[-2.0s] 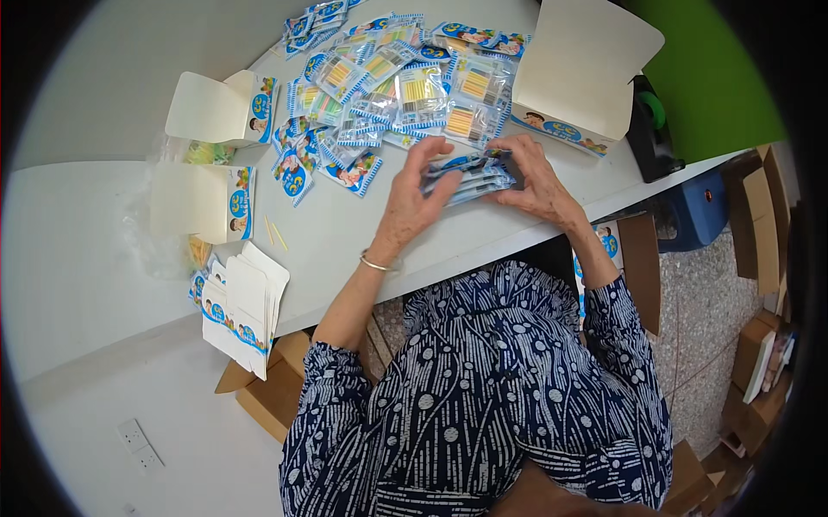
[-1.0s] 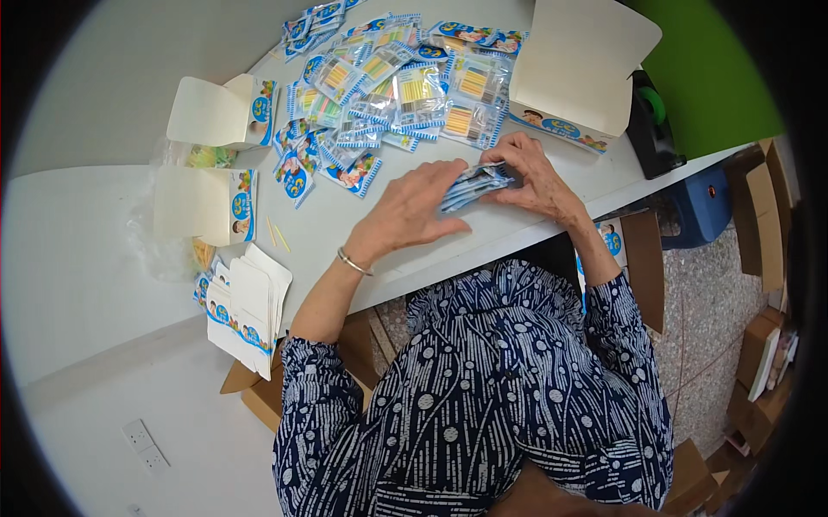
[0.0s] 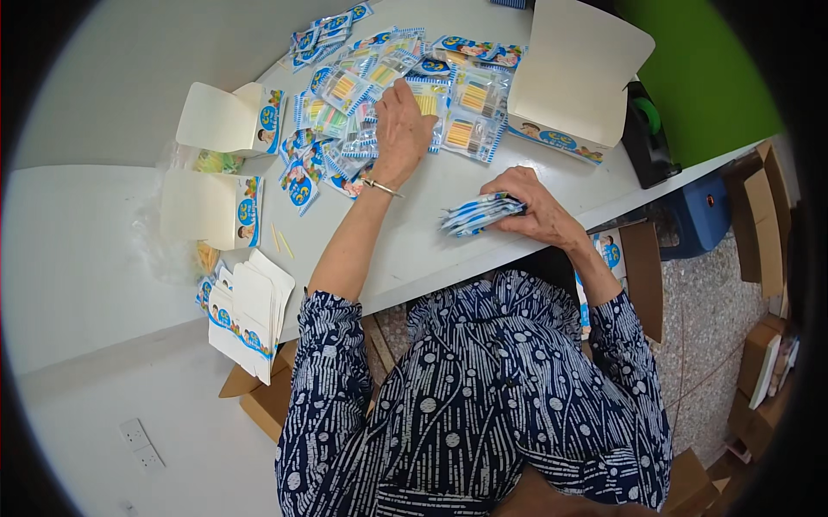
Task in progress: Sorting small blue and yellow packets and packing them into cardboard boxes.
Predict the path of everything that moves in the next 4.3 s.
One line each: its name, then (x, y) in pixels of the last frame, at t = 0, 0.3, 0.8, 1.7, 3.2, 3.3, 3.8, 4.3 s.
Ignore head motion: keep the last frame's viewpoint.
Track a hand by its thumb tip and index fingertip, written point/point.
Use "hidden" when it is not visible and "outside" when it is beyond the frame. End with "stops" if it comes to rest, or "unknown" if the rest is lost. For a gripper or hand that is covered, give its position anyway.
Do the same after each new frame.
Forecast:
stack of blue packets: (481, 213) (479, 214) (482, 216) (493, 204) (488, 203) (489, 201) (496, 198) (479, 202)
packet of yellow sticks: (426, 103) (429, 106) (477, 141) hidden hidden hidden hidden hidden
packet of orange sticks: (477, 94) (477, 94) (477, 94) (477, 94) (486, 166) (490, 166) hidden hidden
left hand: (435, 119)/(402, 84) (428, 117)/(409, 89) (461, 145)/(476, 124) (472, 193)/(472, 173) (485, 178)/(482, 161) (491, 183)/(487, 166) (489, 224)/(489, 168) (482, 91)/(480, 68)
right hand: (495, 228)/(488, 195) (492, 231)/(485, 199) (495, 231)/(491, 202) (502, 220)/(504, 168) (491, 227)/(508, 150) (491, 226)/(510, 146) (496, 224)/(501, 157) (492, 228)/(489, 180)

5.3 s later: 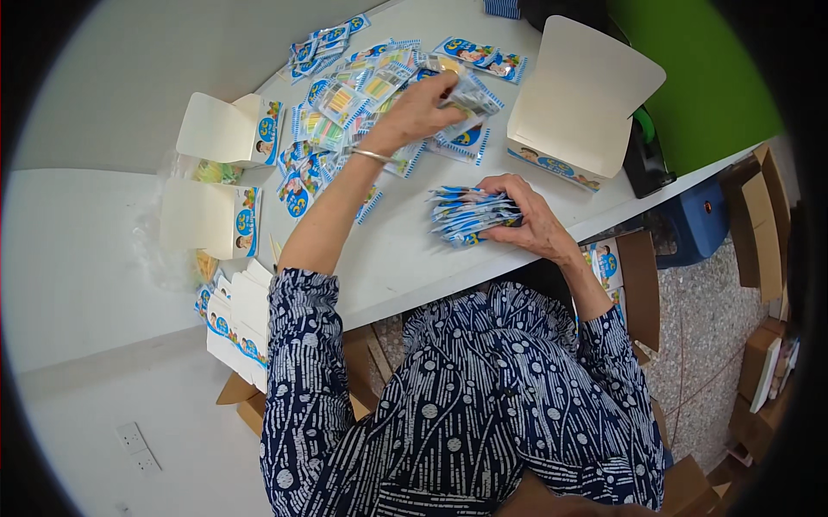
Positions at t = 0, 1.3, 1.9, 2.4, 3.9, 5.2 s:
packet of green sticks: (468, 103) (461, 152) (465, 153) (465, 157) (487, 157) hidden
left hand: (460, 115)/(457, 97) (452, 151)/(465, 131) (450, 151)/(460, 131) (452, 159)/(453, 135) (482, 162)/(483, 135) (424, 139)/(422, 116)
right hand: (488, 236)/(489, 191) (487, 235)/(487, 192) (485, 236)/(487, 193) (486, 235)/(487, 193) (486, 236)/(488, 192) (485, 247)/(500, 162)

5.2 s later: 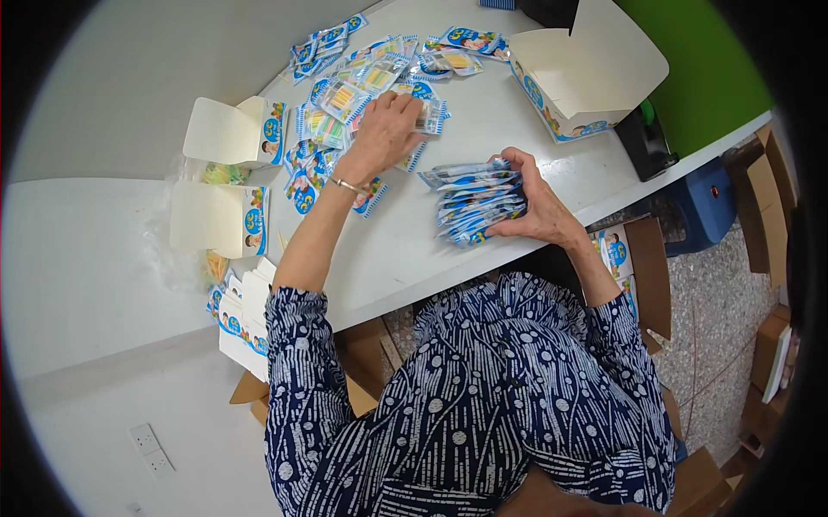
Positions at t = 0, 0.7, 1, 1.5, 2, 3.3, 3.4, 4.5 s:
stack of blue packets: (477, 202) (488, 194) (500, 193) (491, 180) (541, 101) (540, 133) (540, 132) (545, 104)
large white cardboard display box: (578, 85) (578, 85) (578, 85) (573, 86) (555, 116) (556, 121) (556, 120) (557, 96)
left hand: (424, 132)/(421, 110) (482, 246)/(481, 153) (479, 234)/(487, 157) (488, 213)/(473, 143) (555, 118)/(513, 54) (550, 155)/(565, 123) (548, 155)/(565, 123) (371, 155)/(372, 130)
right hand: (490, 236)/(501, 151) (487, 226)/(505, 145) (505, 227)/(511, 148) (578, 139)/(594, 126) (555, 184)/(570, 168) (579, 178)/(583, 152) (579, 177)/(582, 152) (472, 185)/(474, 146)

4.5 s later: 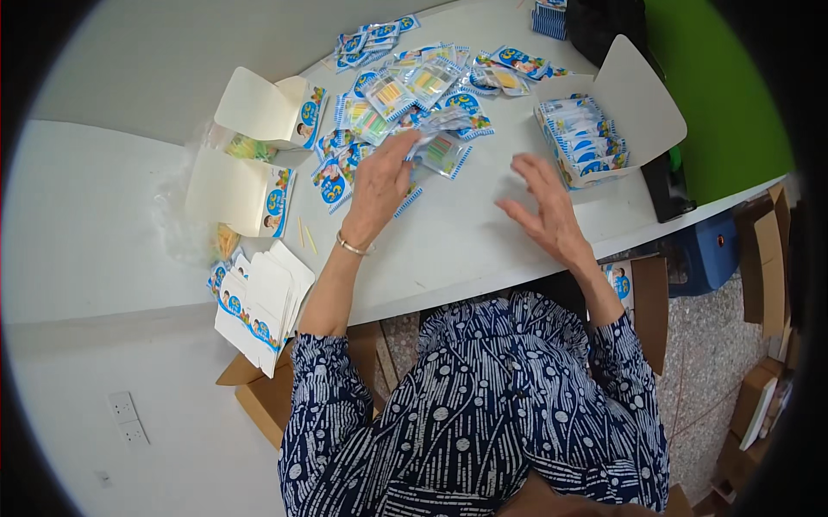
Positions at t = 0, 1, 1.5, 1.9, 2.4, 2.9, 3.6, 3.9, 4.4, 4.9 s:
stack of blue packets: (433, 129) (472, 190) (493, 216) (488, 224) (490, 231) stops
left hand: (411, 156)/(417, 133) (434, 187)/(451, 172) (479, 231)/(476, 199) (382, 202)/(390, 179) (414, 153)/(432, 139) (447, 143)/(455, 125) (466, 208)/(470, 194) (469, 212)/(473, 194) (464, 211)/(467, 198) (457, 205)/(471, 198)
right hand: (505, 202)/(512, 166) (486, 203)/(481, 192) (509, 223)/(511, 187) (505, 236)/(506, 203) (504, 243)/(508, 214) (501, 242)/(504, 213) (514, 251)/(503, 216) (510, 249)/(508, 194) (504, 246)/(508, 187) (507, 252)/(513, 194)

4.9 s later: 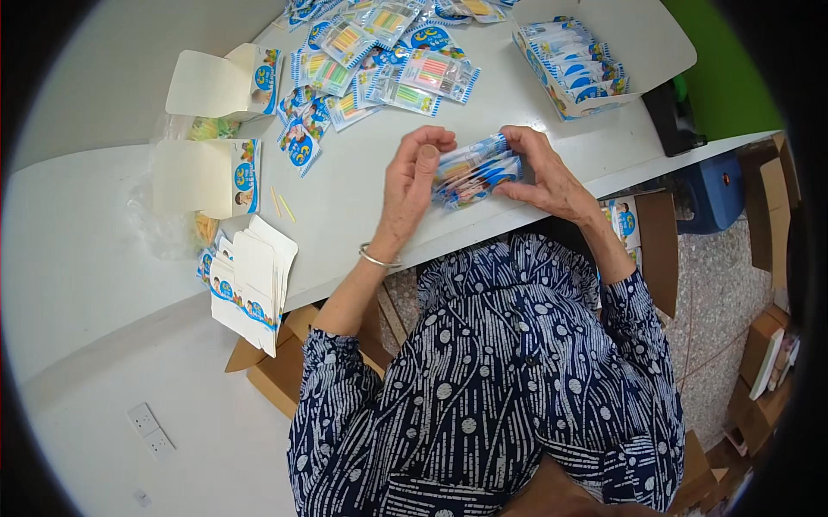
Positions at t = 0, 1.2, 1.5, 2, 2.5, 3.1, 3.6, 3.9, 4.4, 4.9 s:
blue printed packet: (433, 41) (433, 41) (433, 41) (433, 41) (433, 41) (433, 41) (433, 41) (433, 41) (439, 48) (401, 13)
left hand: (437, 147)/(453, 137) (400, 99)/(416, 82) (402, 90)/(418, 73) (467, 170)/(483, 146) (377, 92)/(381, 78) (358, 113)/(367, 84) (485, 179)/(476, 136) (478, 202)/(473, 131) (458, 54)/(415, 39) (395, 29)/(382, 9)
right hand: (501, 193)/(501, 129) (508, 192)/(505, 136) (504, 193)/(502, 143) (503, 192)/(506, 130) (508, 200)/(493, 149) (503, 199)/(491, 147) (502, 199)/(499, 123) (499, 202)/(494, 125) (497, 198)/(488, 140) (496, 200)/(486, 140)

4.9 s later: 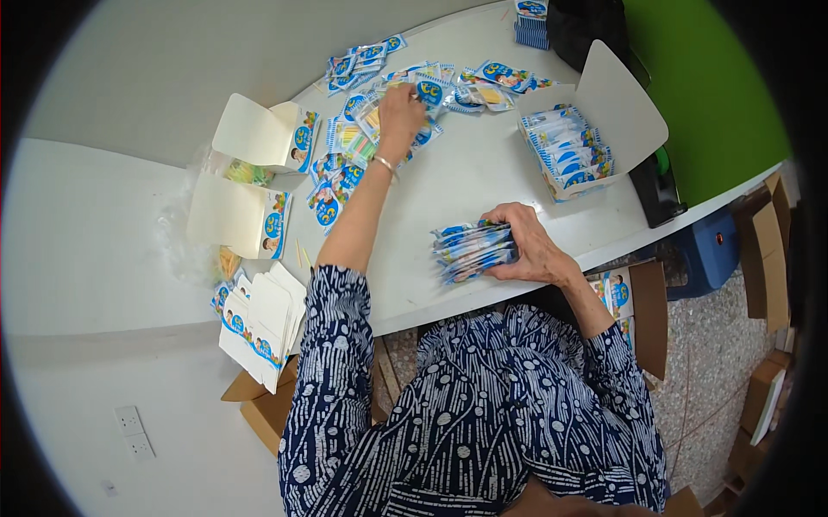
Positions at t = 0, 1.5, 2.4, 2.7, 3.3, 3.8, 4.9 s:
blue printed packet: (430, 96) (431, 141) (460, 176) (459, 190) (397, 160) (471, 206) hidden
left hand: (423, 108)/(414, 87) (422, 152)/(404, 115) (445, 185)/(453, 156) (446, 202)/(453, 163) (398, 169)/(387, 130) (460, 222)/(469, 179) (475, 261)/(486, 175)
right hand: (494, 272)/(490, 219) (496, 270)/(494, 219) (495, 270)/(493, 217) (495, 270)/(492, 217) (493, 270)/(491, 219) (492, 268)/(494, 204) (584, 218)/(601, 197)

